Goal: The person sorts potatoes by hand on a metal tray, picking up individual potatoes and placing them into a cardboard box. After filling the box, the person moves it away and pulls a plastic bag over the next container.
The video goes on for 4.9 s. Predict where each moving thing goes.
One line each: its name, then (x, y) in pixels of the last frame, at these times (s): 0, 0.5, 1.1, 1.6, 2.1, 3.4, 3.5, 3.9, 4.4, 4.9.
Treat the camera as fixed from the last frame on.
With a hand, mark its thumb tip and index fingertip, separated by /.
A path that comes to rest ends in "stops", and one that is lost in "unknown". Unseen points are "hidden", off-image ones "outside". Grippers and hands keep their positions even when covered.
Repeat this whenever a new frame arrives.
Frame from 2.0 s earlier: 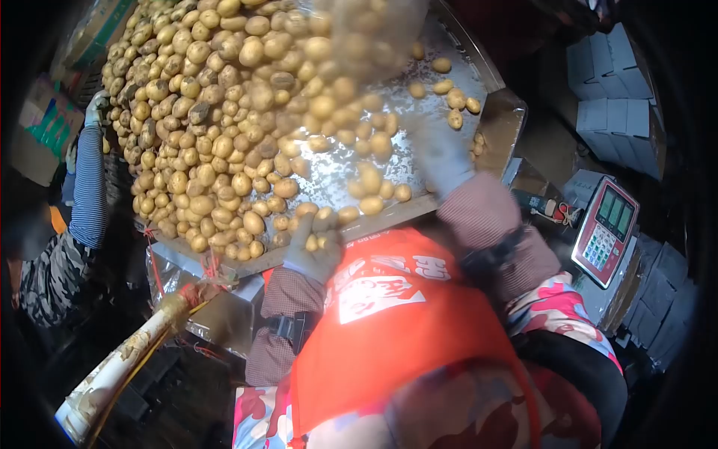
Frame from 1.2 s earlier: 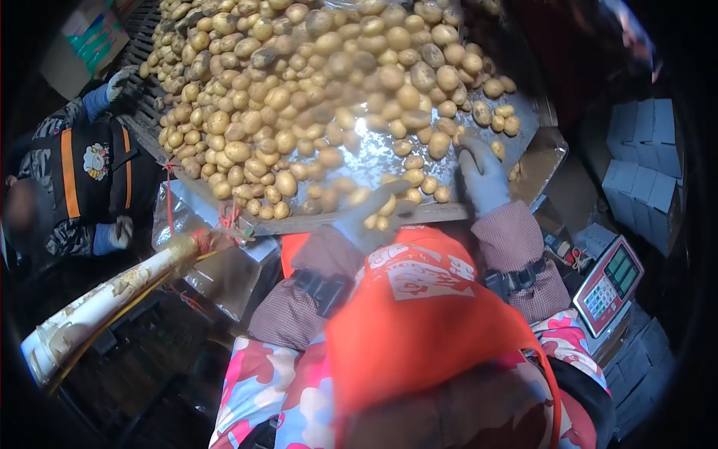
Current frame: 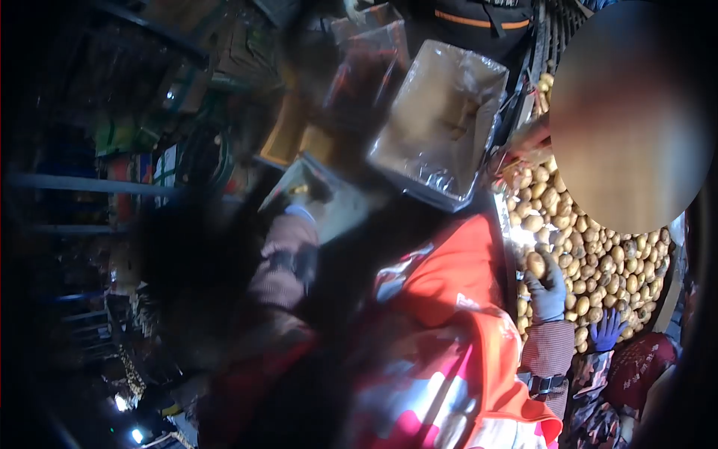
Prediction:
yellow potato: (536, 265) (389, 52) hidden hidden hidden hidden hidden hidden hidden hidden
yellow potato: hidden hidden (580, 336) (530, 289) (541, 290) hidden hidden hidden hidden hidden
blemished potato: hidden hidden hidden hidden hidden (600, 322) (580, 303) (535, 279) (549, 272) (554, 279)
yellow potato: hidden hidden hidden hidden hidden hidden hidden (617, 299) (563, 270) (567, 271)
left hand: (327, 185)/(337, 180) (407, 75)/(416, 80) (511, 237)/(505, 251) (538, 299)/(539, 298) (551, 300)/(555, 295) (540, 257)/(535, 270) (556, 284)/(553, 290) (539, 296)/(546, 281) (570, 262)/(569, 270) (576, 284)/(571, 283)
right hand: (528, 274)/(541, 251) (534, 278)/(544, 256) (570, 346)/(580, 346) (575, 311)/(588, 309) (569, 304)/(581, 297) (596, 314)/(605, 318) (582, 310)/(597, 305) (614, 296)/(622, 308) (590, 301)/(603, 294) (596, 317)/(597, 317)

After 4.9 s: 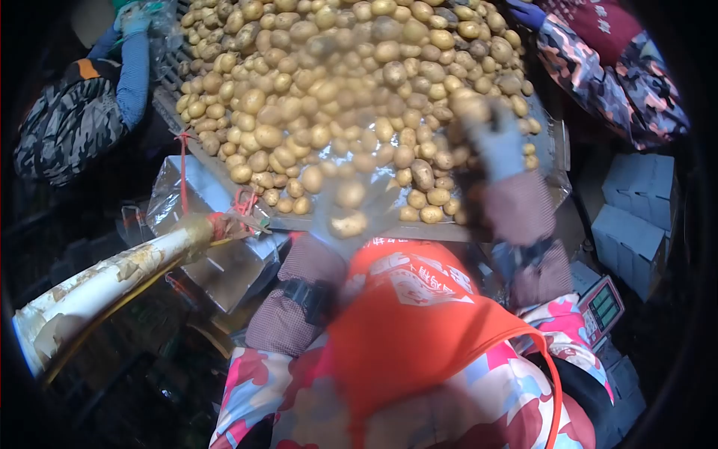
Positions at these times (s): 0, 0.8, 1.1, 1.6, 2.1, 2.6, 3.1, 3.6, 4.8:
blemished potato: (508, 84) (507, 94) (392, 200) (358, 230) (265, 295) hidden hidden hidden hidden
yellow potato: hidden hidden hidden (417, 163) (269, 252) (124, 268) hidden hidden hidden
left hand: (367, 189)/(378, 173) (224, 263)/(242, 258) (382, 206)/(398, 197) (362, 194)/(370, 185) (250, 243)/(284, 244) (156, 302)/(164, 288) (285, 235)/(309, 240) (324, 183)/(347, 191) (324, 179)/(347, 189)
right hand: (457, 123)/(465, 110) (493, 94)/(506, 85) (434, 191)/(437, 149) (412, 169)/(416, 153) (408, 210)/(395, 186) (413, 211)/(396, 191) (478, 122)/(494, 105) (525, 175)/(529, 160) (493, 155)/(492, 146)

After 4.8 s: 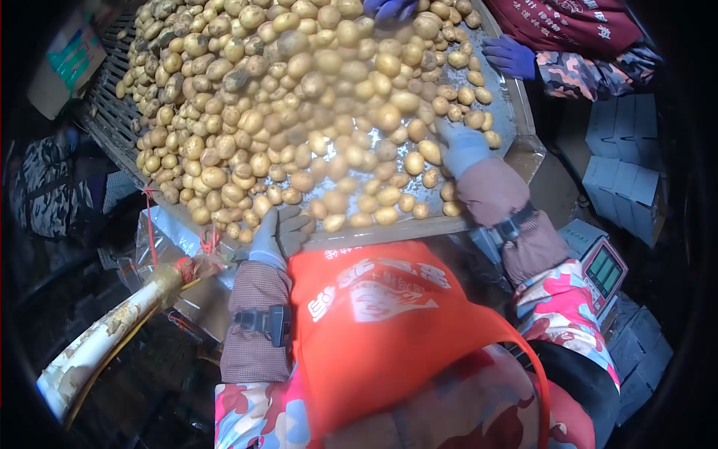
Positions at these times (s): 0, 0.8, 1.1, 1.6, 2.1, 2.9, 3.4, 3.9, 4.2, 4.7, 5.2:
handful of small potatoes: hidden (350, 232) (344, 236) (329, 249) (328, 252) (345, 253) (353, 227) (349, 225) (329, 219) (320, 221) (297, 250)
left hand: (270, 206)/(297, 208) (345, 220)/(367, 213) (346, 220)/(367, 210) (343, 239)/(347, 225) (328, 228)/(337, 232) (354, 250)/(360, 234) (360, 204)/(377, 200) (332, 199)/(351, 198) (327, 206)/(334, 191) (295, 203)/(322, 190) (265, 239)/(283, 226)
right hand: (440, 138)/(439, 128) (470, 113)/(465, 105) (461, 108)/(459, 97) (434, 217)/(429, 205) (458, 160)/(446, 138) (425, 200)/(414, 176) (362, 234)/(345, 212) (433, 129)/(438, 115) (434, 128)/(438, 119) (393, 163)/(398, 149) (295, 174)/(286, 161)

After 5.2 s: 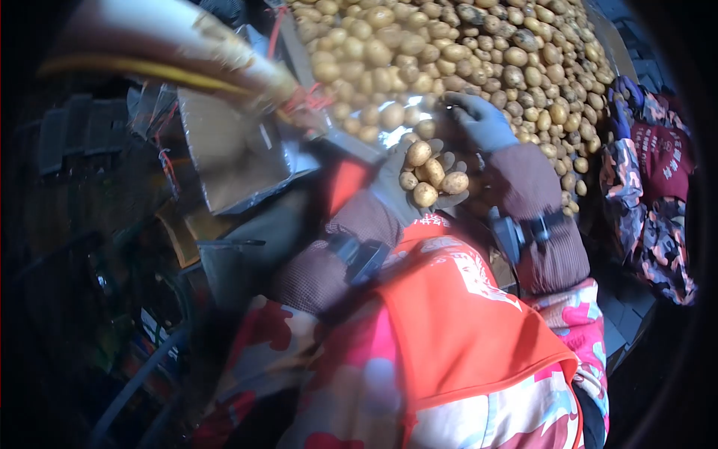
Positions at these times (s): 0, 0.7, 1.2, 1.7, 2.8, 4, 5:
handful of small potatoes: (430, 174) (202, 284) hidden hidden hidden hidden hidden
left hand: (409, 141)/(432, 146) (226, 288)/(224, 285) (305, 180)/(333, 177) (381, 165)/(401, 170) (395, 136)/(409, 150) (460, 142)/(473, 162) (373, 137)/(389, 152)
right hand: (457, 117)/(453, 102) (458, 128)/(453, 118) (445, 130)/(449, 127) (448, 127)/(443, 122) (571, 192)/(577, 183) (549, 171)/(552, 159) (509, 182)/(518, 170)

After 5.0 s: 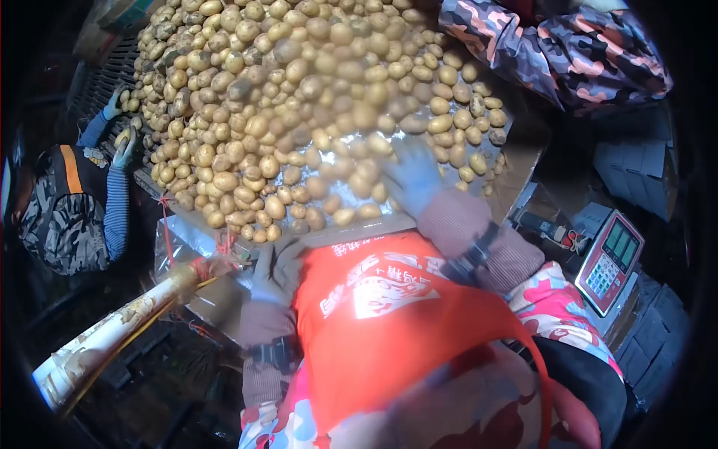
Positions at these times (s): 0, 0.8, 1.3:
yellow potato: hidden (447, 62) (321, 250)
left hand: (261, 246)/(285, 240) (281, 213)/(304, 217) (312, 227)/(325, 226)
right hand: (388, 169)/(383, 153) (435, 81)/(440, 65) (428, 177)/(423, 161)

